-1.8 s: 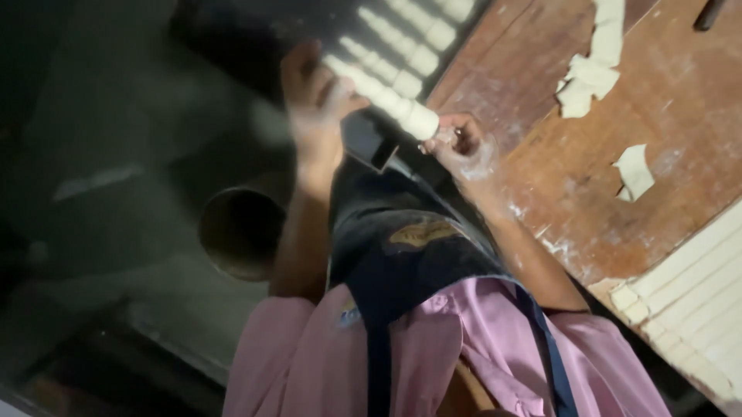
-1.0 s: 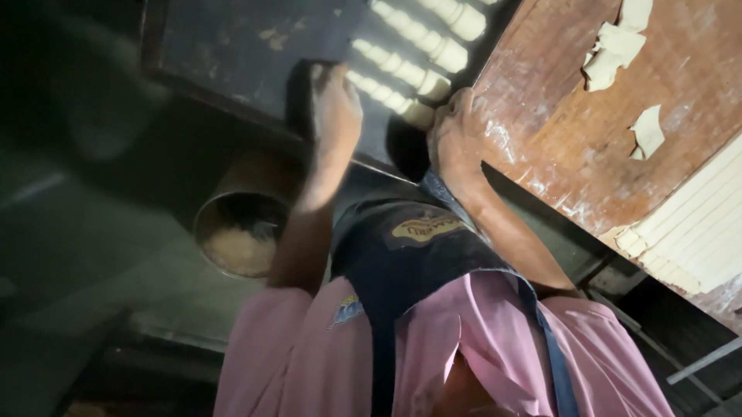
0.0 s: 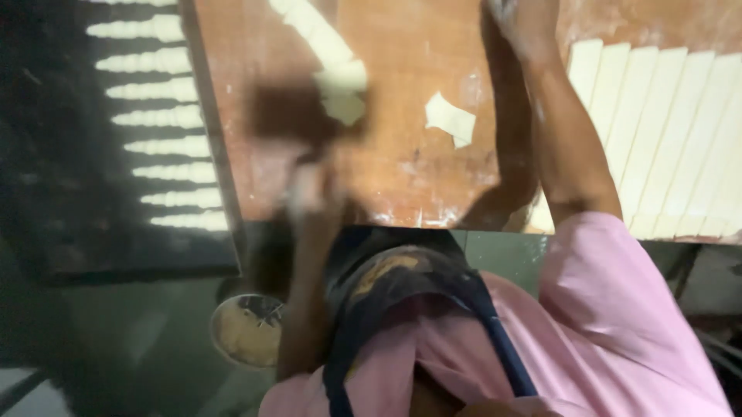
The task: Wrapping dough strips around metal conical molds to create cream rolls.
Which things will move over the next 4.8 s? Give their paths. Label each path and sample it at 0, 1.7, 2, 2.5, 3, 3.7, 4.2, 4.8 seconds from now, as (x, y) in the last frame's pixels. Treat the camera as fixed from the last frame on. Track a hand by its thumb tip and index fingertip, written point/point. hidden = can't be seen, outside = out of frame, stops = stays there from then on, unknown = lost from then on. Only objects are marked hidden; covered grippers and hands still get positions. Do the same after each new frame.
metal cone mold: hidden (393, 193) (348, 201) (336, 207) (303, 224) (245, 253) (278, 236) (319, 216)
long dough strip: (580, 81) (520, 160) (419, 162) (405, 178) (439, 155) (400, 181) (412, 189) (451, 159)
left hand: (335, 180)/(328, 171) (419, 206)/(424, 196) (369, 213)/(373, 206) (353, 221)/(361, 205) (265, 263)/(267, 246) (259, 250)/(243, 225) (287, 242)/(292, 232) (307, 231)/(306, 221)

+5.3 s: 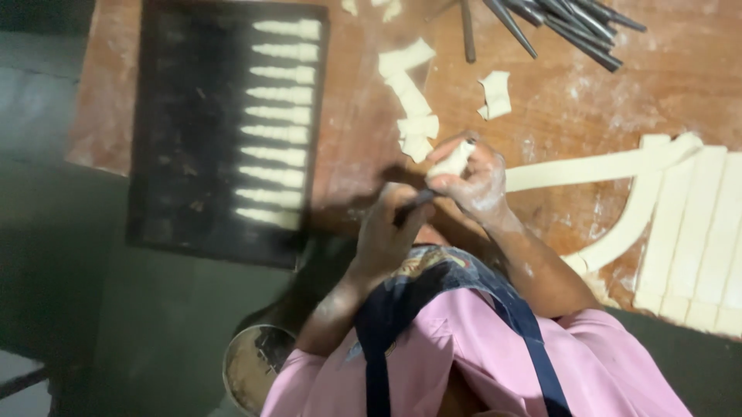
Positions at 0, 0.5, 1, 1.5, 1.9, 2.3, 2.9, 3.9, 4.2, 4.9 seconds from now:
metal cone mold: (434, 189) (390, 194) (414, 161) (456, 162) (472, 171) (496, 154) (512, 154) (528, 136) (517, 123) (510, 135)
long dough strip: (562, 170) (546, 190) (523, 194) (562, 179) (566, 171) (565, 175) (565, 168) (565, 165) (559, 167) (537, 179)
left hand: (426, 207)/(417, 201) (384, 224)/(384, 222) (391, 191)/(407, 202) (428, 186)/(431, 193) (438, 184)/(451, 202) (436, 181)/(451, 205) (435, 183)/(458, 208) (439, 181)/(448, 193) (450, 172)/(447, 167) (425, 158)/(438, 171)
right hand: (430, 181)/(434, 161) (396, 198)/(384, 160) (405, 173)/(403, 139) (441, 184)/(444, 145) (452, 199)/(454, 159) (455, 194)/(462, 164) (456, 193)/(466, 157) (475, 183)/(470, 144) (474, 170)/(469, 137) (447, 176)/(452, 140)

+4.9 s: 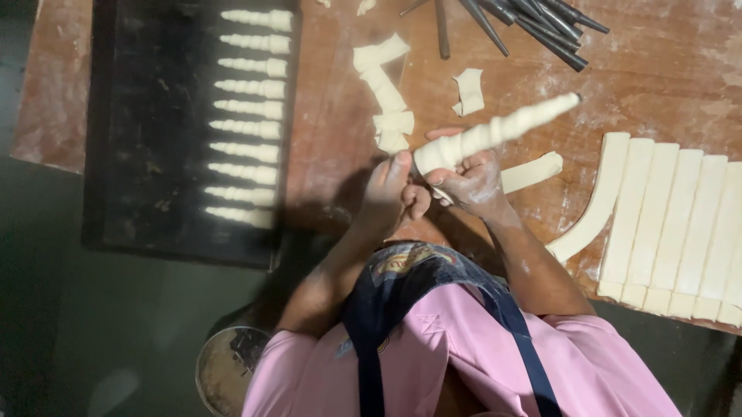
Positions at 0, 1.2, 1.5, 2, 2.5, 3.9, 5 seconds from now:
metal cone mold: (493, 131) (340, 135) (335, 161) (312, 182) (328, 144) (288, 206) (288, 206)
long dough strip: (524, 175) (503, 177) (456, 220) stops
left hand: (408, 155)/(422, 167) (360, 165)/(363, 148) (358, 196)/(359, 172) (350, 209)/(337, 178) (317, 174)/(276, 144) (318, 189)/(318, 192) (418, 149)/(405, 124)
right hand: (431, 173)/(435, 136) (410, 176)/(413, 171) (372, 198)/(366, 163) (372, 174)/(338, 169) (406, 160)/(408, 150) (396, 190)/(397, 174) (533, 38)/(534, 36)

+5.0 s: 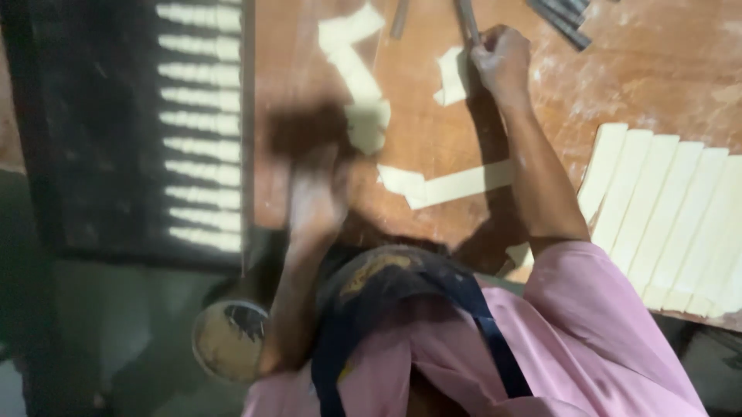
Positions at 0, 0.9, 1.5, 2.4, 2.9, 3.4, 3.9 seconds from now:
metal cone mold: (470, 25) (340, 182) (361, 187) (387, 221) (411, 174) (407, 181) (436, 153)
long dough strip: (452, 185) (426, 193) (405, 226) (401, 237) (446, 186) (429, 213) (453, 174)
left hand: (349, 178)/(333, 150) (339, 194)/(338, 173) (352, 188)/(356, 196) (378, 229)/(392, 236) (390, 216)/(384, 202) (361, 213)/(384, 231) (374, 222)/(369, 209)
right hand: (482, 42)/(483, 40) (374, 188)/(372, 184) (359, 196)/(359, 178) (392, 214)/(383, 172) (393, 173)/(397, 155) (388, 203)/(388, 170) (403, 168)/(406, 141)

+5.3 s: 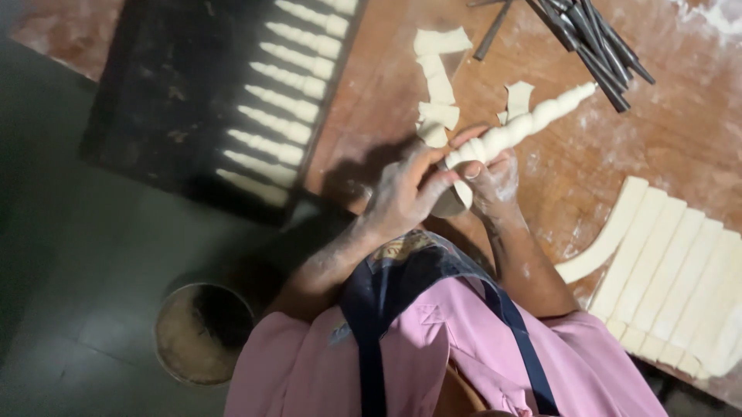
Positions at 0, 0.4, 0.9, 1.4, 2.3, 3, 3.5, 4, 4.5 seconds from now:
metal cone mold: (516, 127) (503, 127) (502, 135) (509, 157) (437, 144) (395, 134) (390, 140) (368, 135) (354, 166)
long dough strip: (504, 136) (489, 136) (484, 141) (487, 161) (433, 190) hidden hidden hidden hidden
left hand: (444, 177)/(436, 176) (455, 178)/(444, 154) (450, 161)/(439, 145) (443, 188)/(438, 163) (422, 185)/(437, 153) (410, 173)/(418, 152) (414, 180)/(422, 150) (339, 133)/(330, 121) (319, 150)/(307, 144)
right hand: (472, 171)/(461, 143) (484, 152)/(462, 136) (483, 145)/(461, 134) (473, 180)/(455, 152) (432, 191)/(435, 188) (433, 174)/(449, 127) (445, 154)/(443, 129) (424, 173)/(432, 157) (392, 185)/(391, 174)

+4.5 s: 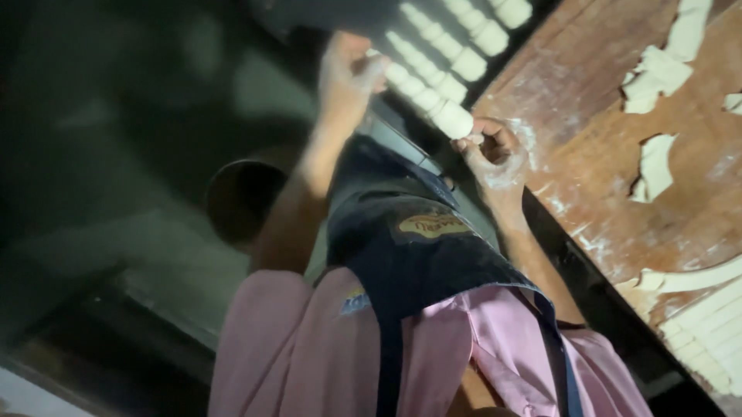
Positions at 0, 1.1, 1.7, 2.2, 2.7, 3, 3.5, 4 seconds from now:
metal cone mold: (424, 97) (403, 68) outside stops
black baking tray: (394, 41) (394, 41) (379, 12) outside outside outside outside outside
cluster of dough scraps: (667, 60) (667, 60) (667, 60) (667, 60) outside outside outside outside
left hand: (385, 60)/(370, 46) (370, 57)/(373, 63) (326, 68)/(308, 50) (304, 161)/(318, 123) (425, 136)/(419, 128) (474, 58)/(486, 43) outside (630, 83)/(627, 82)
right hand: (465, 139)/(468, 124) (452, 130)/(458, 114) (459, 140)/(484, 124) (539, 118)/(556, 88) (565, 101)/(591, 76) (652, 59)/(658, 54) unknown

